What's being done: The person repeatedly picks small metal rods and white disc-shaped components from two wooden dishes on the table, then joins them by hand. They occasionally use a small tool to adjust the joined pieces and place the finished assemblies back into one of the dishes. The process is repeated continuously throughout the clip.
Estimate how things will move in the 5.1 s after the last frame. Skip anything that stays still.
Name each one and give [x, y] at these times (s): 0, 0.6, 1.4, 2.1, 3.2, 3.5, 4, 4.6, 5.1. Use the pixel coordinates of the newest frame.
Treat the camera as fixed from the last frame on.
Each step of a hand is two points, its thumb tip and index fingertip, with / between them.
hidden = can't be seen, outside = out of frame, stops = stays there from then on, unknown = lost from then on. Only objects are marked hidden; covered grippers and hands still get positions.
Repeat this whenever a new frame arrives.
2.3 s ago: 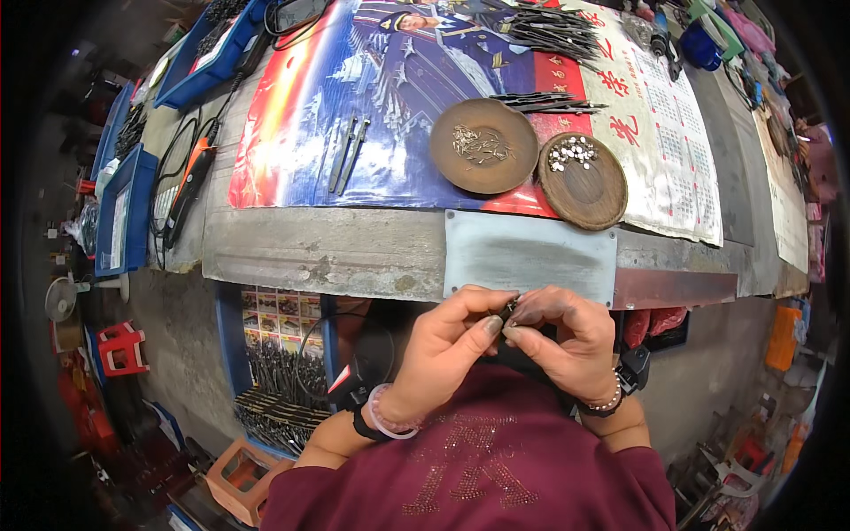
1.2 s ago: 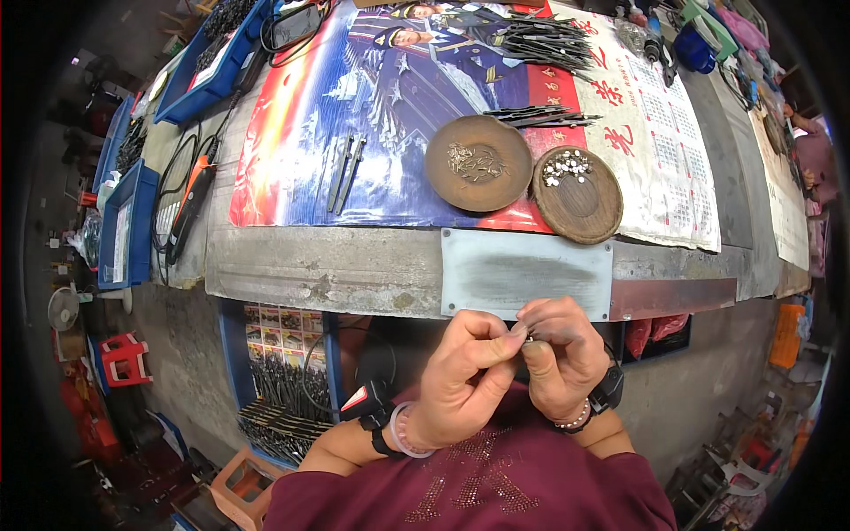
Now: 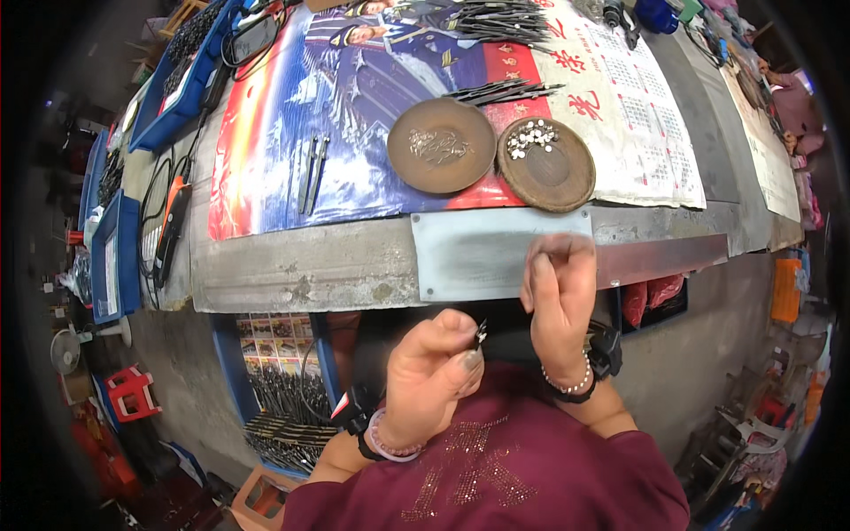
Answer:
black metal rod: [479, 333] [497, 340] [495, 270] [487, 239] [512, 312] [538, 319] hidden hidden [509, 329]
small silver-white disc: [481, 337] [496, 346] hidden hidden [513, 316] [537, 323] hidden hidden [509, 330]
left hand: [472, 364]/[464, 341] [483, 372]/[486, 352] [486, 288]/[497, 262] [450, 258]/[490, 238] [491, 330]/[494, 295] [525, 344]/[527, 304] [506, 355]/[497, 314] [482, 355]/[479, 323] [494, 353]/[492, 317]
right hand: [530, 266]/[543, 250] [501, 303]/[514, 328] [627, 260]/[614, 274] [614, 261]/[611, 268] [534, 334]/[531, 321] [538, 333]/[553, 325] [521, 335]/[538, 333] [492, 342]/[510, 335] [518, 340]/[533, 328]

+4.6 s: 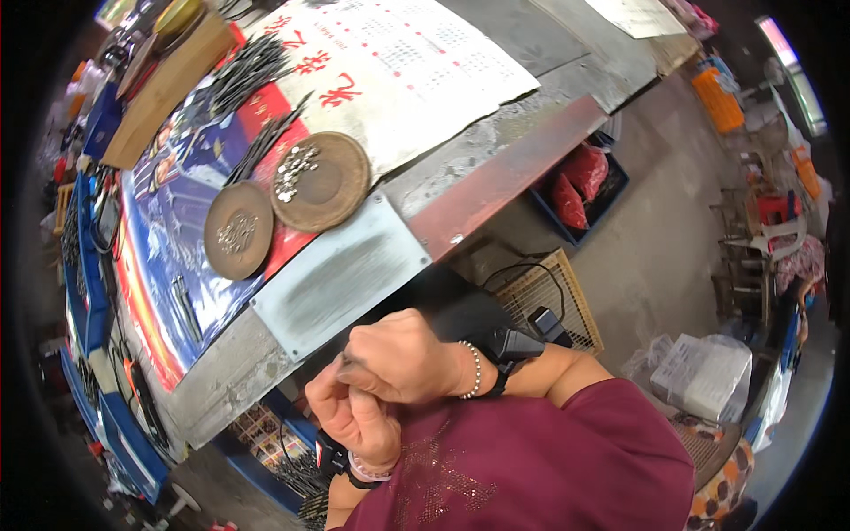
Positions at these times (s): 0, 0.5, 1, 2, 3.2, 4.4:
black metal rod: hidden [354, 361] [408, 340] [379, 329] [180, 310] hidden
small silver-white disc: hidden [355, 357] [391, 354] [364, 354] hidden hidden
left hand: [354, 387]/[333, 362] [361, 381]/[337, 353] [393, 376]/[374, 353] [358, 372]/[336, 339] [174, 308]/[172, 301] [240, 150]/[244, 139]
right hand: [338, 379]/[361, 360] [366, 363]/[369, 346] [382, 358]/[386, 346] [364, 355]/[366, 345] [364, 310]/[366, 293] [347, 330]/[355, 321]

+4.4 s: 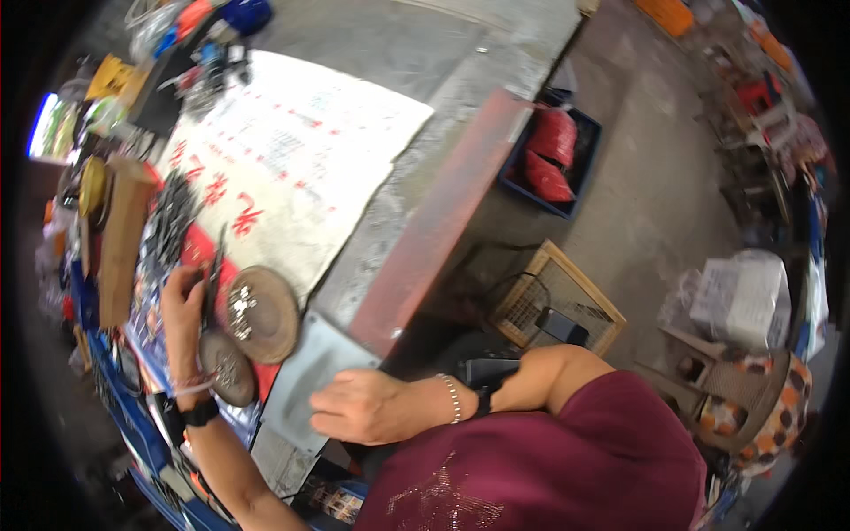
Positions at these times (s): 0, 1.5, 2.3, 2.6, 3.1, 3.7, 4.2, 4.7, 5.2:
black metal rod: hidden [384, 447] [396, 461] [390, 462] [342, 473] [350, 490] [369, 502] [390, 503] hidden
tiny metal screw: hidden hidden hidden hidden hidden hidden [361, 504] [379, 508] hidden
left hand: [200, 284]/[200, 273] [384, 462]/[383, 432] [399, 476]/[400, 449] [396, 478]/[396, 451] [351, 487]/[343, 465] [356, 497]/[347, 487] [378, 500]/[365, 500] [399, 501]/[385, 502] [396, 483]/[385, 487]
right hand: [338, 427]/[340, 420] [259, 294]/[254, 283] [224, 339]/[216, 330] [222, 330]/[217, 320] [217, 328]/[219, 322] [288, 458]/[281, 453] [354, 499]/[347, 495] [380, 506]/[375, 503] [394, 494]/[375, 492]

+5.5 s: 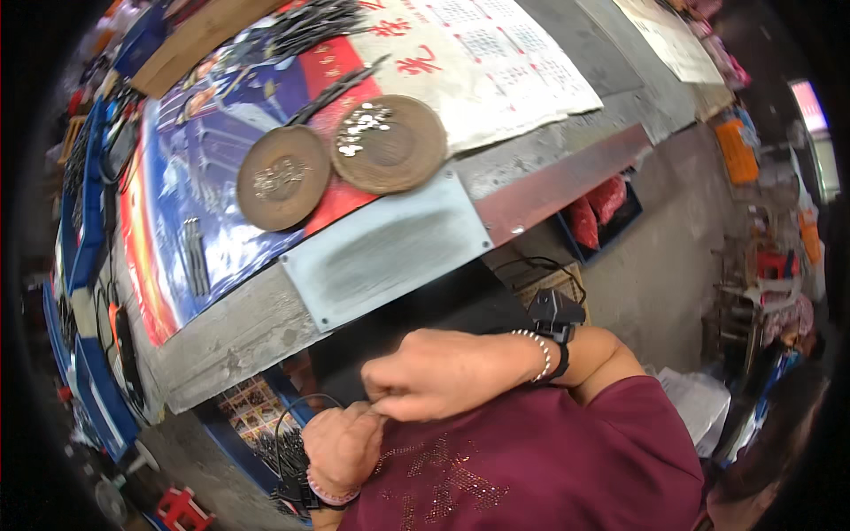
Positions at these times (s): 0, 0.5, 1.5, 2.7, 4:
black metal rod: hidden hidden hidden [359, 394] [363, 427]
left hand: [380, 410]/[375, 409] [388, 403]/[387, 404] [409, 393]/[402, 390] [352, 401]/[352, 390] [362, 432]/[355, 422]
right hand: [383, 412]/[387, 392] [407, 406]/[421, 390] [412, 374]/[431, 365] [462, 190]/[463, 181] [402, 99]/[406, 93]

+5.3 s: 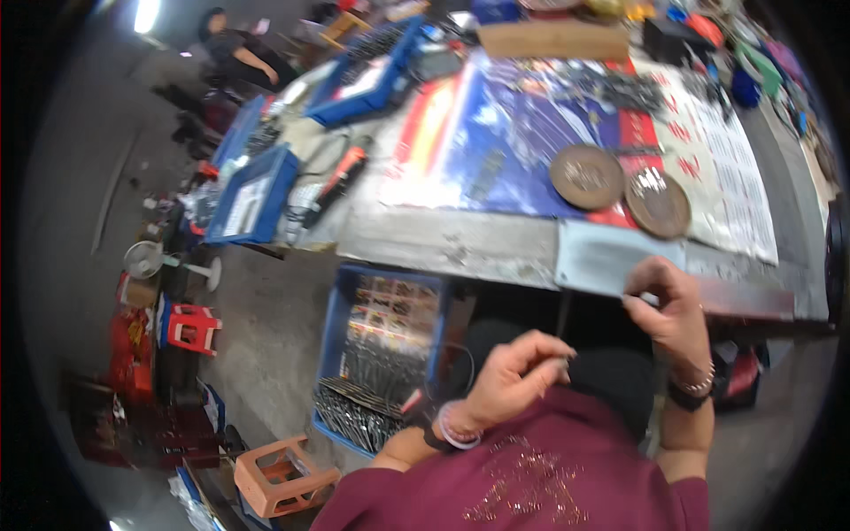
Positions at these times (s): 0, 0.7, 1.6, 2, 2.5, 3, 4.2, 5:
black metal rod: [566, 362] [587, 321] [601, 313] [610, 322] [618, 319] [619, 324] [606, 325] [586, 329]
small silver-white disc: [649, 299] [584, 327] [602, 316] hidden hidden hidden [603, 335] [590, 330]
left hand: [556, 365]/[566, 350] [577, 335]/[588, 312] [589, 336]/[598, 307] [594, 349]/[609, 322] [599, 345]/[612, 318] [599, 352]/[612, 330] [593, 344]/[609, 317] [578, 353]/[584, 326]
right hand: [631, 299]/[638, 293] [588, 332]/[599, 326] [592, 318]/[605, 311] [597, 325]/[609, 324] [608, 314]/[604, 331] [610, 320]/[608, 334] [601, 340]/[611, 332] [589, 335]/[597, 327]

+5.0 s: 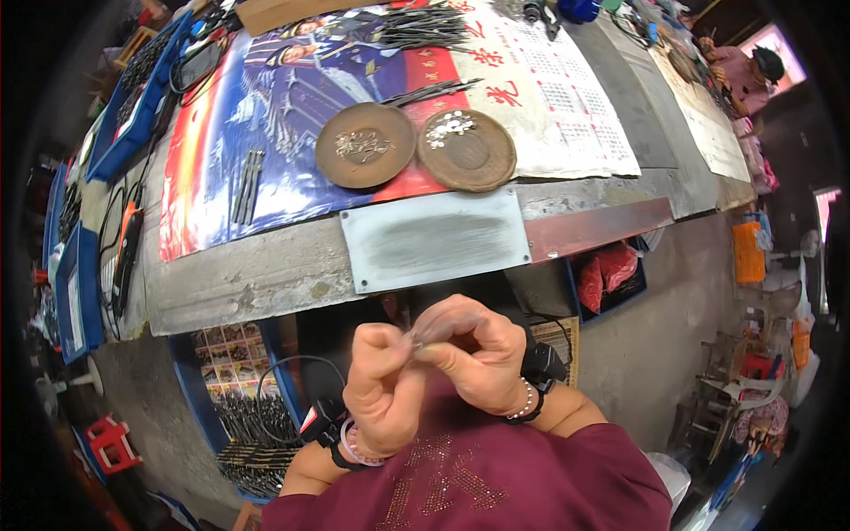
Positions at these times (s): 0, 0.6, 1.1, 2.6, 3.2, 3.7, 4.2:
black metal rod: [413, 345] [425, 348] [424, 361] hidden [457, 347] [442, 350] hidden
small silver-white disc: [417, 346] [431, 349] hidden hidden [462, 348] [445, 352] hidden
left hand: [419, 367]/[407, 347] [425, 369]/[419, 349] [428, 378]/[421, 361] [435, 381]/[439, 361] [453, 374]/[456, 346] [439, 376]/[434, 354] [401, 373]/[385, 372]
right hand: [419, 353]/[425, 340] [427, 356]/[434, 336] [431, 366]/[431, 350] [429, 371]/[444, 356] [499, 292]/[517, 255] [437, 357]/[479, 294] [396, 346]/[414, 347]

